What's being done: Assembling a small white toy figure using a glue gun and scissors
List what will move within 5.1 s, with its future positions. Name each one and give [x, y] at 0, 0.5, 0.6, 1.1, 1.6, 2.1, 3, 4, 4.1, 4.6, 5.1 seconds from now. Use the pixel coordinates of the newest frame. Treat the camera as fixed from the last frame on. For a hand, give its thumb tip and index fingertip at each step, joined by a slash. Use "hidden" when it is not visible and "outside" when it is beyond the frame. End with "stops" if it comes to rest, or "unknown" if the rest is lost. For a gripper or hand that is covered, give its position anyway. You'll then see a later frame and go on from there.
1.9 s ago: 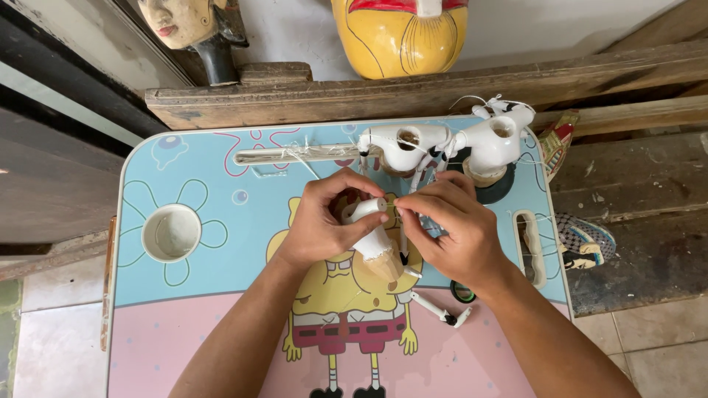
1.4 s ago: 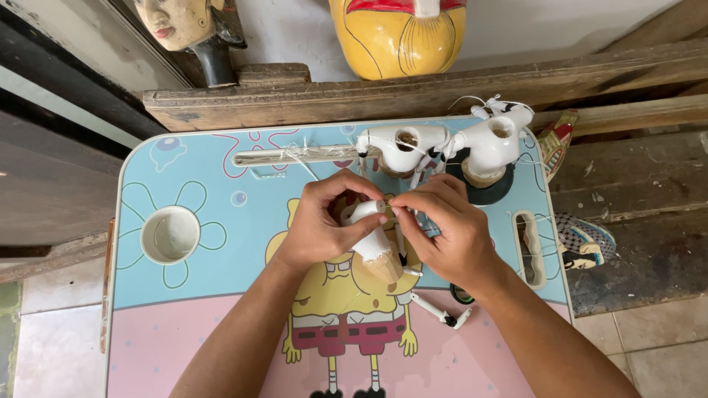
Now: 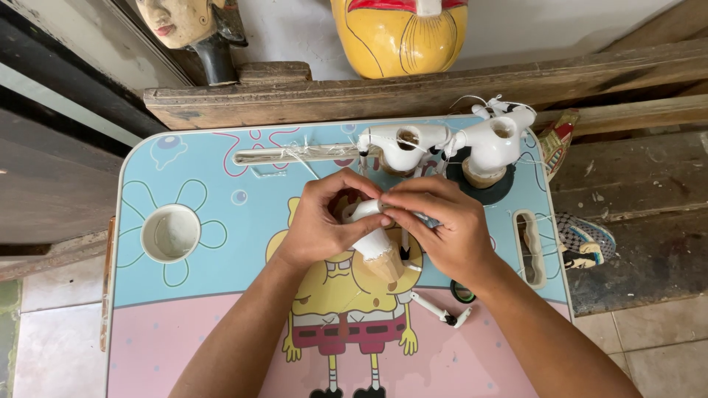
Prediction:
white puppet torso with wooden base: [374, 239] [376, 238] [376, 239] [379, 238] [380, 231] [382, 222] [366, 220] [367, 221] [367, 221] [368, 221] [374, 222]
jointed white puppet arm with string: [405, 248] [406, 250] [405, 251] [407, 251] [414, 253] [426, 255] [414, 247] [413, 247] [410, 252] [402, 261] [407, 261]
left hand: [388, 221]/[379, 196] [391, 223]/[381, 199] [393, 223]/[383, 198] [359, 228]/[391, 200] [364, 219]/[384, 188] [374, 217]/[379, 174] [371, 213]/[360, 180] [373, 223]/[361, 191] [374, 225]/[362, 193] [375, 227]/[362, 197] [366, 210]/[378, 203]
right hand: [390, 208]/[384, 199] [400, 205]/[394, 202] [400, 206]/[394, 203] [402, 202]/[399, 202] [399, 204]/[398, 201] [397, 202]/[394, 198] [408, 195]/[404, 196] [406, 199]/[405, 196] [405, 200]/[402, 196] [401, 211]/[397, 190] [403, 211]/[400, 193]

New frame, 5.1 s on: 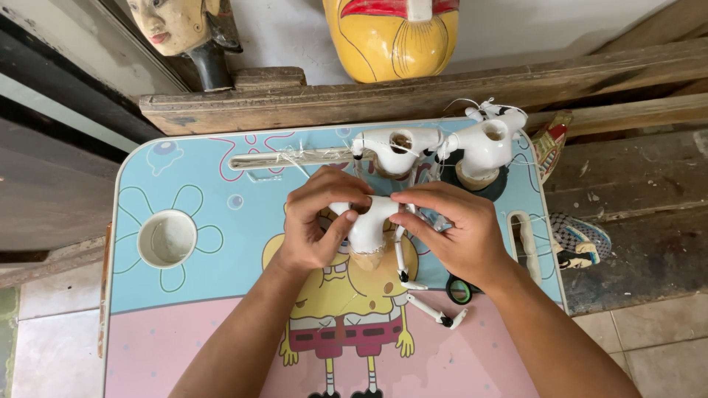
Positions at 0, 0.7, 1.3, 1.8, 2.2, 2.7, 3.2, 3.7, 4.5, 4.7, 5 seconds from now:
white puppet torso with wooden base: [367, 224] [383, 220] [388, 218] [395, 217] [397, 220] [394, 223] [397, 220] [401, 219] [393, 220] stops
jointed white puppet arm with string: [400, 262] [410, 261] [421, 262] [416, 259] [416, 260] [415, 262] [415, 263] stops
left hand: [359, 212]/[372, 205] [382, 227]/[377, 208] [396, 231]/[386, 212] [382, 219]/[388, 208] [382, 226]/[387, 216] [381, 221]/[383, 221] [379, 218]/[380, 219] [385, 210]/[388, 214] [376, 222]/[374, 220] [360, 223]/[360, 222] [341, 218]/[343, 219]
right hand: [396, 213]/[393, 195] [408, 211]/[403, 195] [411, 214]/[415, 190] [420, 214]/[415, 188] [421, 216]/[415, 194] [418, 218]/[411, 198] [419, 220]/[413, 196] [418, 223]/[416, 193] [410, 230]/[412, 204] [413, 227]/[415, 205] [413, 221]/[418, 199]

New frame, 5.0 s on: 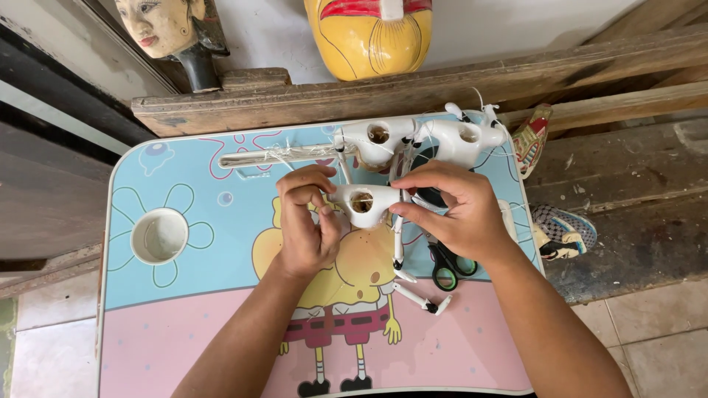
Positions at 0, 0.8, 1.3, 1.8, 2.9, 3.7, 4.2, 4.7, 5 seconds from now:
left hand: [322, 206]/[325, 207] [301, 210]/[305, 212] [283, 207]/[289, 212] [315, 199]/[316, 203] [360, 217]/[359, 222] [363, 212]/[359, 220] [366, 214]/[362, 221] [383, 212]/[373, 191] [381, 212]/[384, 206]
right hand: [392, 207]/[395, 186] [399, 203]/[401, 181] [399, 203]/[403, 179] [402, 200]/[406, 176] [398, 195]/[400, 173] [399, 197]/[398, 192] [403, 201]/[400, 195] [407, 194]/[401, 194] [417, 191]/[413, 191]

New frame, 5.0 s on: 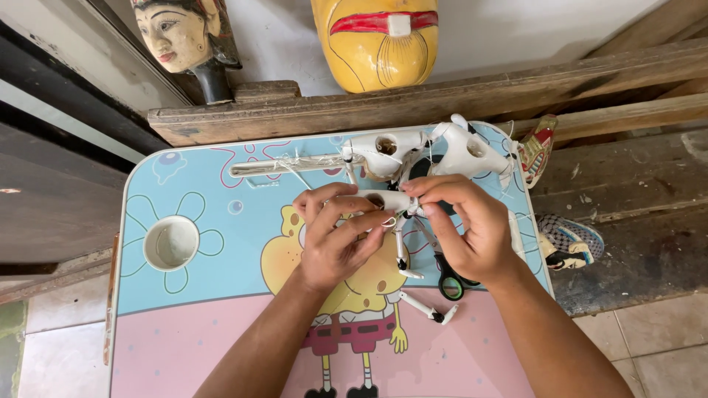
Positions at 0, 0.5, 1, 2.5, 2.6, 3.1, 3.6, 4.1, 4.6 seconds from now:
white puppet torso with wooden base: [383, 206] [386, 208] [388, 211] [378, 219] [378, 217] [383, 217] [385, 219] [383, 218] [388, 214]
left hand: [388, 223]/[391, 217] [380, 223]/[388, 216] [379, 219]/[386, 214] [390, 220]/[370, 197] [397, 225]/[375, 193] [405, 217]/[403, 215] [391, 217]/[401, 209] [392, 208]/[392, 208] [387, 202]/[387, 207]
right hand: [423, 203]/[419, 203] [435, 217]/[428, 221] [413, 212]/[408, 216] [390, 217]/[386, 218] [391, 212]/[389, 210] [403, 204]/[405, 201] [400, 208]/[400, 213] [401, 213]/[395, 224] [406, 208]/[403, 218]

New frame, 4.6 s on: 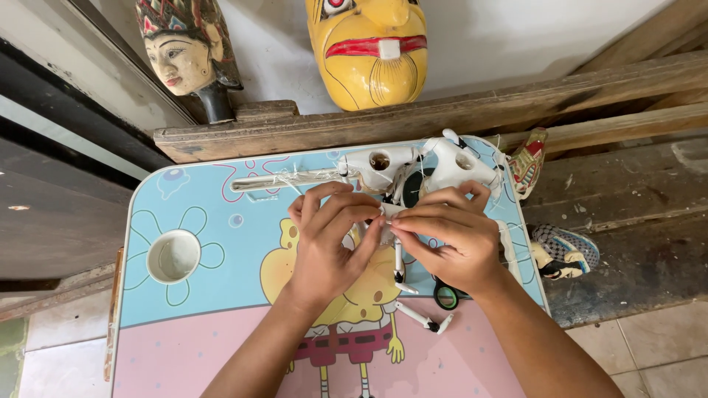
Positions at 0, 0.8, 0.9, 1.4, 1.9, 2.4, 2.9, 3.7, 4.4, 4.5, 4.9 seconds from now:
right hand: [398, 219]/[395, 229] [403, 210]/[396, 210] [402, 210]/[397, 208] [398, 210]/[404, 209] [398, 215]/[394, 212] [399, 217]/[397, 214] [397, 218]/[395, 215] [396, 217]/[393, 217] [396, 211]/[399, 205] [397, 212]/[395, 214] [396, 214]/[393, 219]

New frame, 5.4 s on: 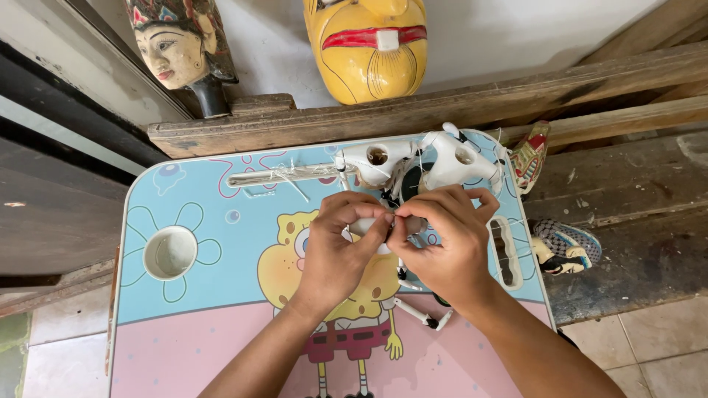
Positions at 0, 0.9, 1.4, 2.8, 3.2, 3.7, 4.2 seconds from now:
right hand: [402, 212]/[396, 215] [400, 206]/[394, 208] [399, 208]/[392, 209] [407, 216]/[413, 190] [413, 205]/[406, 202] [400, 212]/[396, 206] [406, 210]/[401, 208]

